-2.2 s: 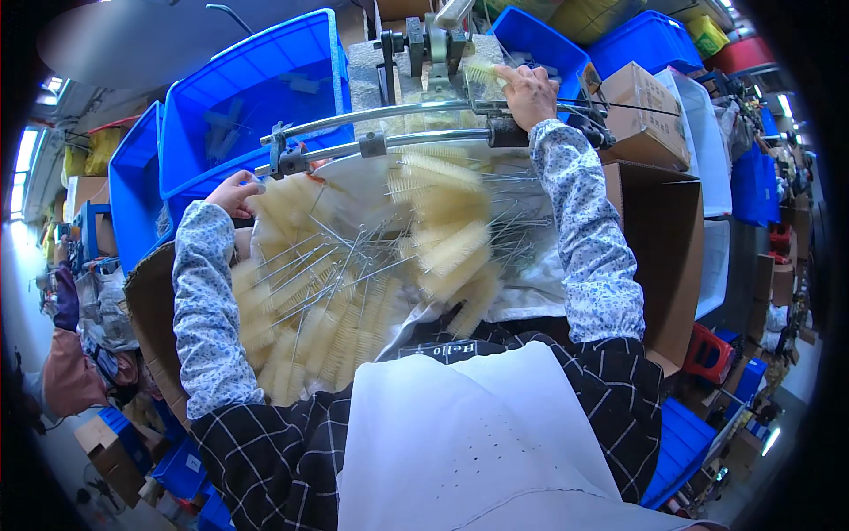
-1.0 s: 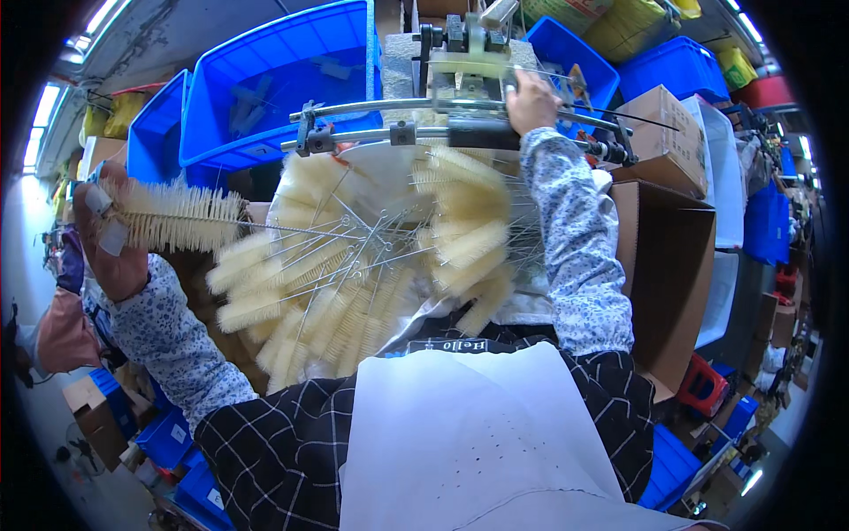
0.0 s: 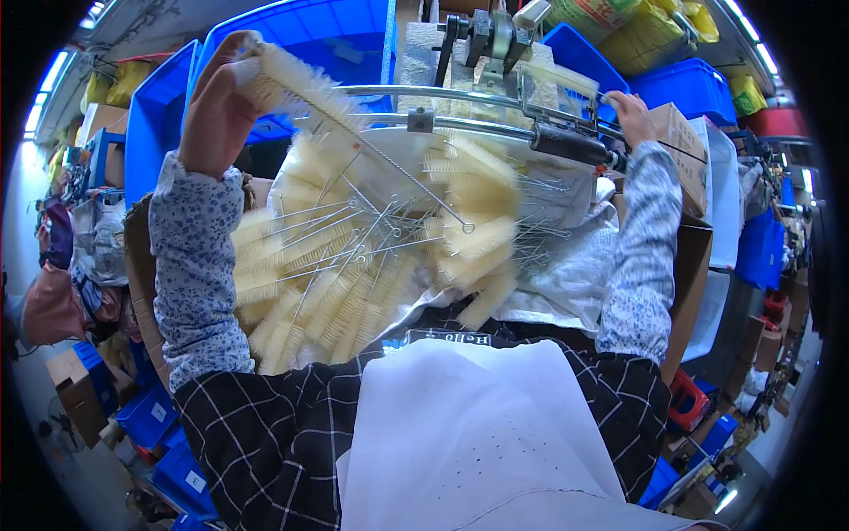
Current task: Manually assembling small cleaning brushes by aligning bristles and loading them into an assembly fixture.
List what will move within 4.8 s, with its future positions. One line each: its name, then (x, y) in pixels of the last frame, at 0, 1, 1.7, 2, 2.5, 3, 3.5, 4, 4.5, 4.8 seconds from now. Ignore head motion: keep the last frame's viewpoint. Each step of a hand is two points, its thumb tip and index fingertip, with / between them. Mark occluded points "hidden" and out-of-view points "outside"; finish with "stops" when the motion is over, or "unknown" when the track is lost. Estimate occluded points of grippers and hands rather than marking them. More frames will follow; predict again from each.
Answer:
sliding fixture carriage with black grip: (570, 143) (550, 140) (550, 140) (545, 138) (464, 125) (565, 143) (558, 140) stops
cream bottle brush: (305, 98) (536, 79) (547, 74) (539, 71) (464, 56) (550, 73) hidden hidden hidden hidden
cream bottle brush: hidden (315, 155) (263, 148) (198, 136) (248, 102) (252, 98) (475, 142) (543, 83) (537, 78) (546, 75)
cream bottle brush: hidden hidden hidden hidden hidden hidden hidden (241, 231) (241, 216) (208, 193)
left hand: (217, 67)/(249, 35) (308, 140)/(302, 130) (225, 140)/(224, 126) (134, 158)/(130, 120) (164, 123)/(167, 73) (151, 129)/(160, 81) (399, 107)/(414, 71) (237, 224)/(220, 192) (218, 237)/(220, 206) (158, 205)/(158, 179)
right hand: (612, 103)/(607, 97) (558, 99)/(552, 83) (565, 91)/(566, 66) (568, 101)/(578, 84) (504, 81)/(511, 64) (588, 92)/(591, 86) (594, 151)/(577, 128) (566, 102)/(560, 84) (559, 93)/(547, 77) (572, 93)/(575, 71)

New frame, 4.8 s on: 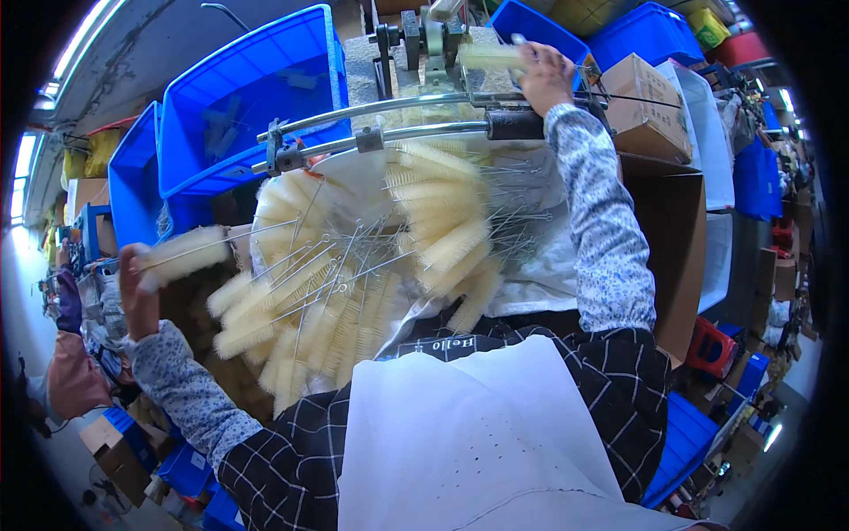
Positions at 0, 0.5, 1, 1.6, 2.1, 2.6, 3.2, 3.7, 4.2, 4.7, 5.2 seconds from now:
sliding fixture carriage with black grip: (515, 123) (476, 124) (450, 124) (538, 121) (514, 124) (514, 124) (514, 124) (491, 124) (426, 129) (525, 123) (507, 123)
cream bottle brush: (494, 57) (458, 56) (431, 56) (512, 55) hidden hidden hidden hidden hidden hidden hidden
cream bottle brush: (188, 254) (140, 264) (155, 254) (267, 191) (384, 182) (480, 64) (484, 56) (469, 56) (408, 58) (496, 54) hidden
cream bottle brush: hidden hidden hidden hidden hidden (244, 298) (208, 274) (175, 284) (201, 252) (254, 208) (421, 153)
left hand: (146, 275)/(142, 251) (82, 305)/(83, 267) (87, 303)/(85, 259) (155, 217)/(166, 162) (348, 218)/(332, 166) (231, 312)/(228, 295) (183, 307)/(174, 272) (110, 311)/(103, 279) (129, 277)/(111, 231) (160, 236)/(159, 174) (371, 173)/(362, 133)
right hand: (524, 69)/(521, 46) (498, 77)/(503, 57) (474, 76)/(479, 57) (570, 65)/(564, 59) (425, 178)/(407, 161) (507, 78)/(495, 63) (512, 68)/(493, 46) (509, 76)/(515, 57) (452, 79)/(456, 57) (552, 59)/(554, 54) (473, 159)/(447, 138)

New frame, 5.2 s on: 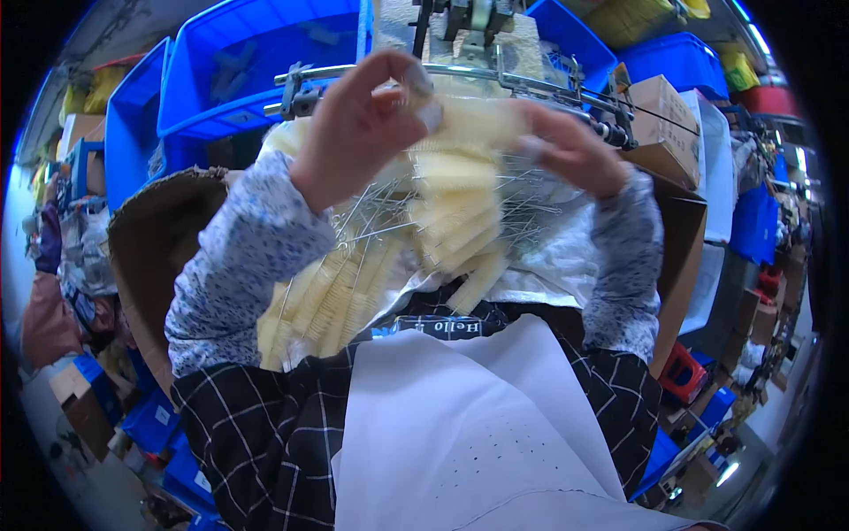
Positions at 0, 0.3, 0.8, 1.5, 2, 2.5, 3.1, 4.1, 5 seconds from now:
sliding fixture carriage with black grip: (564, 117) (564, 117) (564, 117) (564, 117) (527, 109) (496, 104) (568, 120) (545, 116) (543, 116)
cream bottle brush: (475, 122) (539, 54) (527, 50) (533, 46) (512, 39) (483, 33) (561, 50) hidden hidden
cream bottle brush: hidden hidden (251, 258) (227, 239) (149, 209) (168, 185) (309, 145) (533, 53) (531, 45)
cream bottle brush: hidden hidden hidden hidden hidden hidden hidden (248, 246) (164, 201)
left hand: (423, 128)/(424, 84) (261, 238)/(247, 183) (240, 285)/(235, 246) (204, 274)/(207, 215) (74, 250)/(71, 202) (80, 243)/(78, 186) (160, 150)/(198, 70) (232, 273)/(228, 239) (91, 236)/(89, 200)
right hand: (523, 142)/(496, 115) (555, 80)/(546, 66) (553, 71)/(543, 55) (559, 65)/(556, 42) (547, 69)/(557, 54) (523, 63)/(531, 47) (618, 81)/(613, 75) (559, 77)/(552, 60) (565, 77)/(576, 60)

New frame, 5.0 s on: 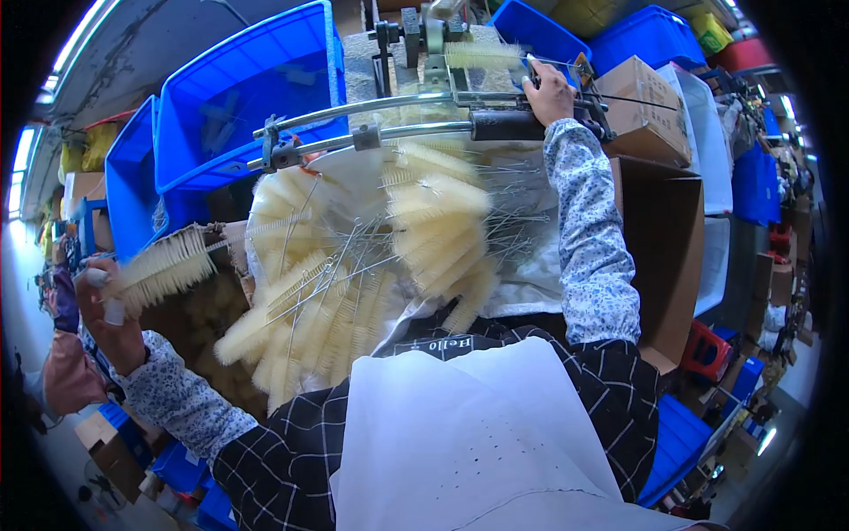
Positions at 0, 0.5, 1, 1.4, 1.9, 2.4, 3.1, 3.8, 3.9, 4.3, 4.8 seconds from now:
sliding fixture carriage with black grip: (507, 125) (422, 129) (526, 126) (512, 130) (512, 130) (512, 130) (522, 126) (423, 129) (424, 130) (517, 126) (517, 126)
cream bottle brush: (484, 56) (408, 58) (498, 55) (538, 84) hidden hidden hidden hidden hidden hidden hidden
cream bottle brush: (167, 267) (165, 254) (182, 246) (309, 234) (448, 104) (486, 63) (498, 57) (410, 57) (408, 59) (495, 55) (540, 75)
cream bottle brush: hidden hidden hidden hidden hidden (247, 330) (243, 304) (199, 344) (184, 354) (156, 347) (303, 281)
left hand: (107, 303)/(100, 272) (91, 303)/(77, 256) (98, 294)/(87, 236) (205, 265)/(217, 162) (302, 331)/(278, 271) (302, 389)/(276, 340) (239, 342)/(227, 306) (175, 382)/(153, 352) (146, 377)/(123, 347) (85, 361)/(78, 336) (222, 289)/(196, 241)
right hand: (524, 80)/(531, 60) (451, 79)/(456, 57) (548, 66)/(549, 55) (600, 107)/(587, 95) (490, 135)/(473, 106) (515, 81)/(505, 65) (542, 83)/(552, 59) (453, 78)/(457, 58) (454, 78)/(459, 58) (533, 77)/(538, 60) (588, 103)/(579, 96)

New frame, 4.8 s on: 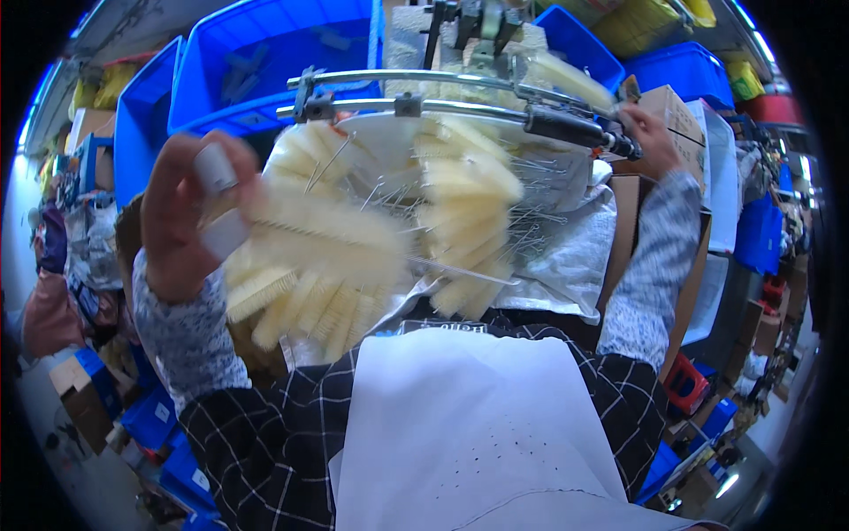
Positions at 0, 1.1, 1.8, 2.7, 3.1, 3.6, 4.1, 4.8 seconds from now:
sliding fixture carriage with black grip: (564, 126) (564, 126) (564, 126) (540, 119) (538, 117) (546, 123) (487, 111) (549, 124)
cream bottle brush: (325, 239) (522, 60) (518, 59) (514, 54) (510, 50) (533, 55) (474, 45) (535, 54)
left hand: (241, 232)/(220, 172) (320, 351)/(304, 291) (325, 352)/(309, 287) (521, 153)/(533, 122) (518, 153)/(535, 120) (472, 222)/(483, 180) (443, 236)/(474, 183) (442, 233)/(476, 182)
right hand: (617, 114)/(609, 106) (551, 78)/(540, 60) (544, 70)/(533, 55) (536, 66)/(528, 52) (532, 60)/(519, 50) (569, 88)/(582, 67) (515, 68)/(522, 51) (569, 81)/(575, 67)

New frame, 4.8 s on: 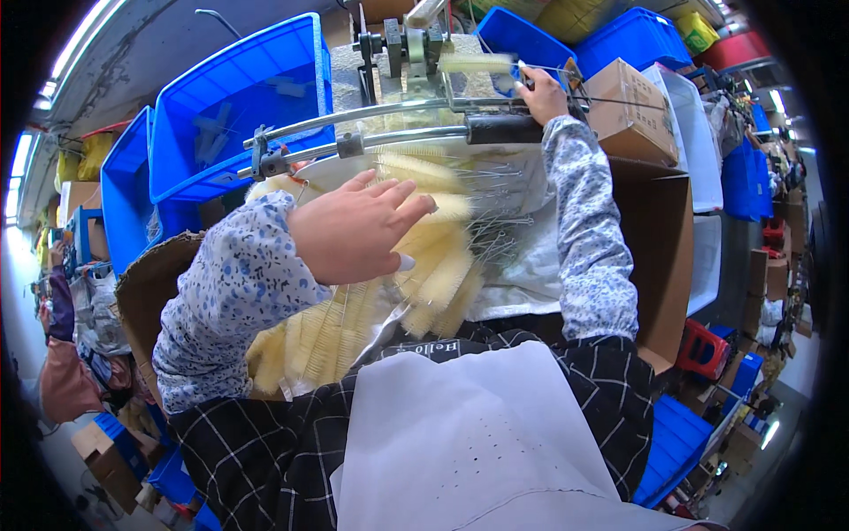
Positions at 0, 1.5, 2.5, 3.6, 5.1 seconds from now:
sliding fixture carriage with black grip: (503, 129) (523, 133) stops
bunch of cream wire-handled brushes: (436, 242) (434, 256) (441, 263) (489, 260) (610, 282)
left hand: (396, 259)/(421, 204) (468, 212)/(453, 155) (481, 215)/(461, 172) (504, 174)/(513, 151) (458, 358)/(465, 346)
right hand: (515, 81)/(520, 65) (504, 256)/(486, 265) (509, 225)/(475, 215) (582, 240)/(567, 227) (647, 289)/(641, 286)

